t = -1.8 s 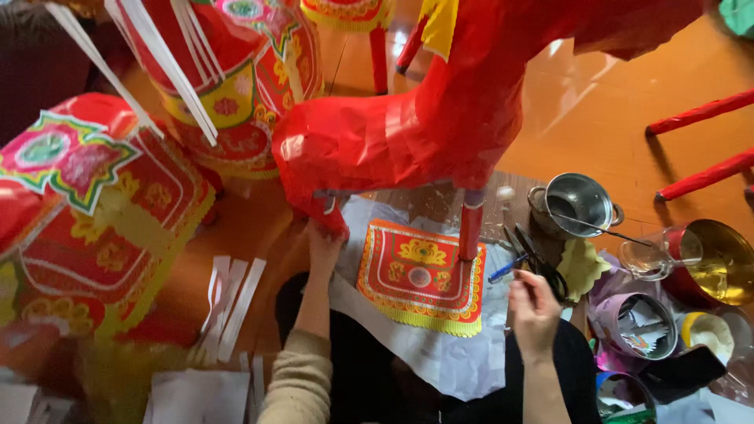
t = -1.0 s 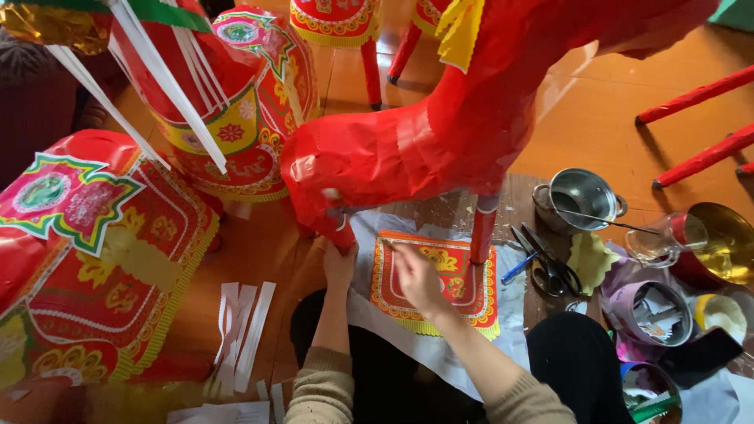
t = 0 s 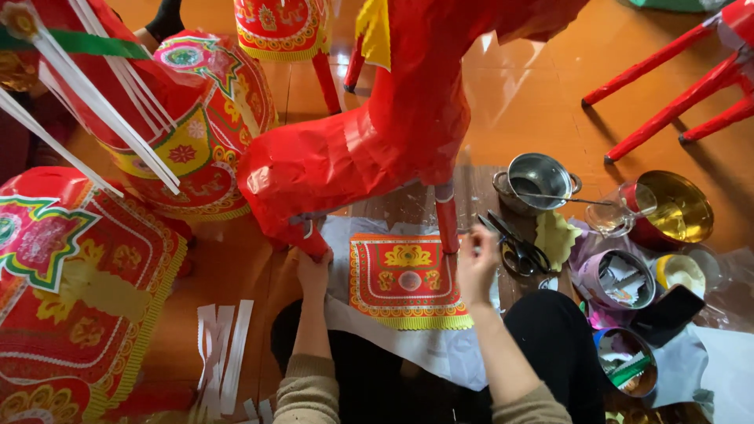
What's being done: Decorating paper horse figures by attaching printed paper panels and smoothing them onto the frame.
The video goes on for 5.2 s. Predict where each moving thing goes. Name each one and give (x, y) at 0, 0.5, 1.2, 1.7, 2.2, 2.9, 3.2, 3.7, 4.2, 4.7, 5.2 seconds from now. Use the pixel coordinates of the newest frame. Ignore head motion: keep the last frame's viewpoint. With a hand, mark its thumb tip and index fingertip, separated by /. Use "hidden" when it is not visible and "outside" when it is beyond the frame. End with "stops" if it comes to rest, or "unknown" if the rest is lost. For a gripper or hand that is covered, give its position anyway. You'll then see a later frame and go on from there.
thin glue brush stick: (468, 200) (552, 190) (539, 195) (469, 285) (437, 306) (435, 305) (436, 263) (512, 242) (544, 202) stops
left hand: (331, 248)/(305, 244) (336, 247)/(310, 239) (325, 268)/(308, 256) (399, 319)/(394, 297) (397, 320)/(393, 298) (394, 318)/(391, 298) (396, 330)/(395, 319) (417, 351)/(415, 349) (415, 346)/(415, 347) stops
right hand: (468, 235)/(469, 229) (571, 197)/(569, 200) (556, 210)/(551, 209) (493, 319)/(484, 313) (461, 314)/(451, 314) (469, 307)/(459, 310) (464, 286)/(455, 280) (520, 266)/(516, 255) (476, 246)/(474, 248) (398, 245)/(394, 238) (534, 253)/(533, 259)

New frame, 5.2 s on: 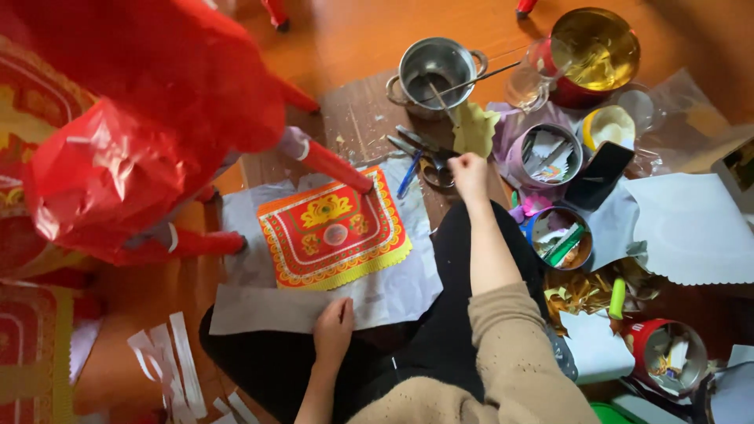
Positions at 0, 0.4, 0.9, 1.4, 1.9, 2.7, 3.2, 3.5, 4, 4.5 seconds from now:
yellow paper cutout: (474, 127) (475, 131) (491, 124) (318, 245) (320, 228) (341, 227) (343, 229) (337, 234) stops
left hand: (349, 304)/(350, 307) (353, 303)/(353, 306) (349, 301)/(350, 303) (329, 256)/(329, 247) (327, 223)/(328, 228) (344, 222)/(337, 199) (352, 231)/(342, 205) (351, 240)/(339, 216) (326, 273)/(312, 266) (293, 279)/(288, 283)
right hand: (451, 163)/(452, 169) (493, 143)/(493, 140) (490, 142)/(490, 146) (340, 266)/(331, 251) (342, 240)/(338, 215) (354, 246)/(357, 243) (347, 253)/(345, 249) (361, 253)/(353, 247) (351, 243)/(354, 241) (326, 262)/(327, 260)

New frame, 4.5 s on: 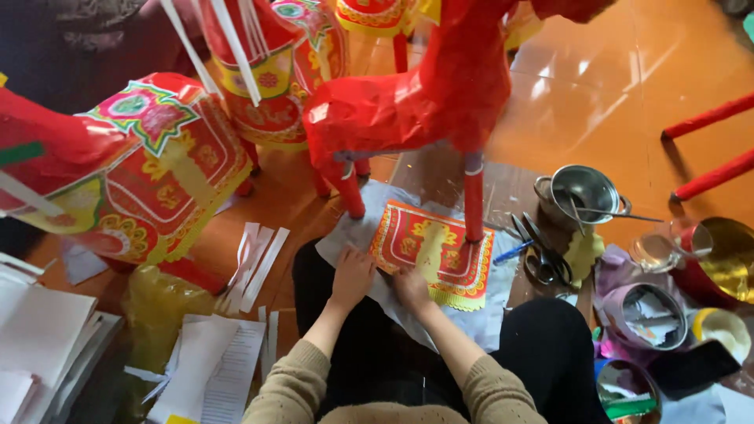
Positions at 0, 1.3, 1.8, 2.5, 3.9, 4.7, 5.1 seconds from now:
red printed saddle panel with yellow fringe: (432, 253) (355, 286) (372, 201) (376, 163) (384, 150) (374, 167) (363, 165)
yellow paper cutout: (431, 250) (371, 293) (367, 199) (375, 164) (387, 160) (378, 177) (372, 172)
left hand: (379, 259)/(371, 261) (351, 248)/(352, 220) (298, 158)/(297, 155) (305, 135)/(298, 139) (404, 104)/(390, 87) (402, 106)/(385, 84) (405, 102)/(387, 65)
right hand: (395, 275)/(396, 276) (390, 269)/(383, 238) (439, 180)/(441, 173) (445, 134)/(461, 139) (447, 124)/(506, 66) (413, 160)/(405, 152) (441, 174)/(437, 164)

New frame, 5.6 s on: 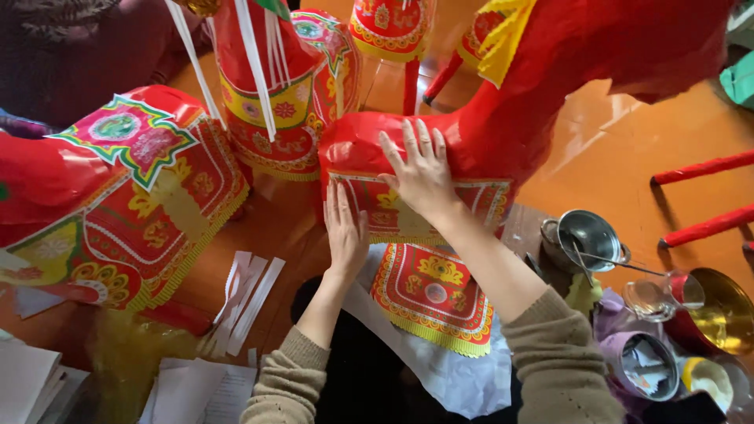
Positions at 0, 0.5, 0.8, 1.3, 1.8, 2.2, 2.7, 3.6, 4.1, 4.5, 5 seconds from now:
white paper strip tassel: (256, 305) (256, 305) (256, 305) (256, 305) (256, 305) (257, 308) (254, 313) (473, 255) (539, 141) (535, 105) (533, 103)
left hand: (362, 209)/(340, 183) (350, 197)/(328, 169) (320, 218)/(301, 195) (309, 250)/(294, 230) (232, 327)/(234, 326) (287, 271)/(287, 266) (285, 266)/(285, 261) (539, 229)/(549, 216) (608, 60)/outside (611, 38)/outside (630, 16)/outside
right hand: (375, 172)/(382, 135) (382, 171)/(380, 145) (472, 226)/(472, 202) (504, 337)/(504, 328) (508, 334)/(508, 335) (553, 341)/(552, 343) (554, 342)/(553, 342) (551, 230)/(566, 214) (663, 62)/(685, 66) (657, 27)/(690, 30) (687, 18)/(718, 19)

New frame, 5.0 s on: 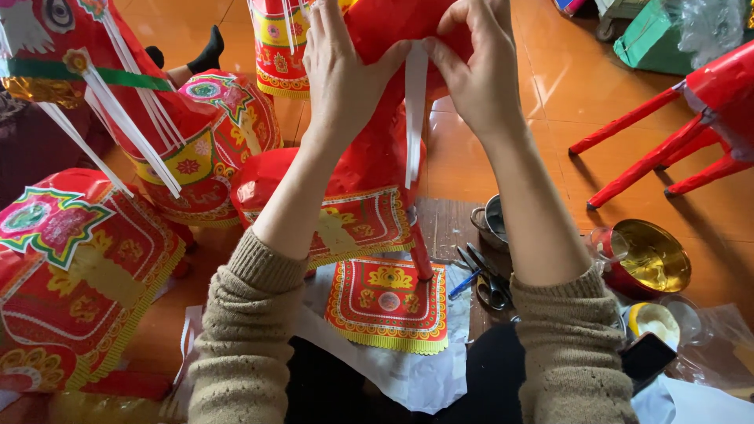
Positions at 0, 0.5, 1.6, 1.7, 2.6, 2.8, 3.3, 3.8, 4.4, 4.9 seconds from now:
white paper strip tassel: (415, 113) (406, 100) stops
small colorful wing-shaped paper ornament: hidden hidden hidden hidden (593, 324) (606, 315) (491, 212) (474, 219) (456, 231) (405, 265)
left hand: (409, 40)/outside (334, 163)/(275, 122) (318, 314)/(332, 304) (317, 314)/(332, 304) (311, 303)/(325, 295) (314, 303)/(330, 291) (300, 296)/(320, 293) (303, 286)/(326, 286) (319, 304)/(335, 293) (402, 290)/(395, 271)
right hand: (429, 38)/(443, 37) (491, 217)/(490, 214) (594, 355)/(593, 356) (610, 351)/(610, 352) (596, 322)/(606, 317) (624, 315)/(623, 308) (500, 206)/(501, 198) (475, 205)/(476, 222) (471, 238)/(471, 233) (412, 297)/(399, 279)

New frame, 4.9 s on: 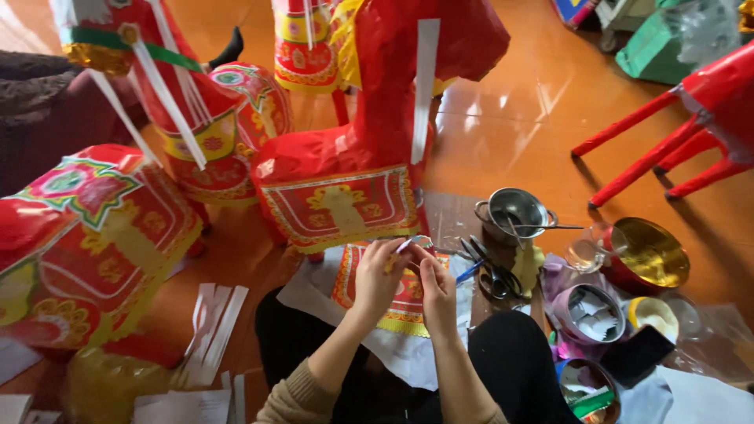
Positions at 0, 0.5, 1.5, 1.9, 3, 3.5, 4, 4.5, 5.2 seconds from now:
small colorful wing-shaped paper ornament: (413, 244) (386, 201) (412, 31) (413, 35) (425, 34) hidden hidden hidden hidden
left hand: (412, 257)/(406, 239) (388, 199)/(381, 212) (399, 21)/outside (392, 25)/outside (259, 213)/(260, 205) (209, 329)/(207, 326) (294, 311)/(297, 303) (357, 287)/(366, 285) (363, 291)/(368, 289)
right hand: (422, 258)/(409, 245) (400, 214)/(401, 207) (433, 13)/outside (445, 10)/outside (487, 267)/(488, 257) (495, 304)/(498, 294) (547, 327)/(556, 321) outside outside

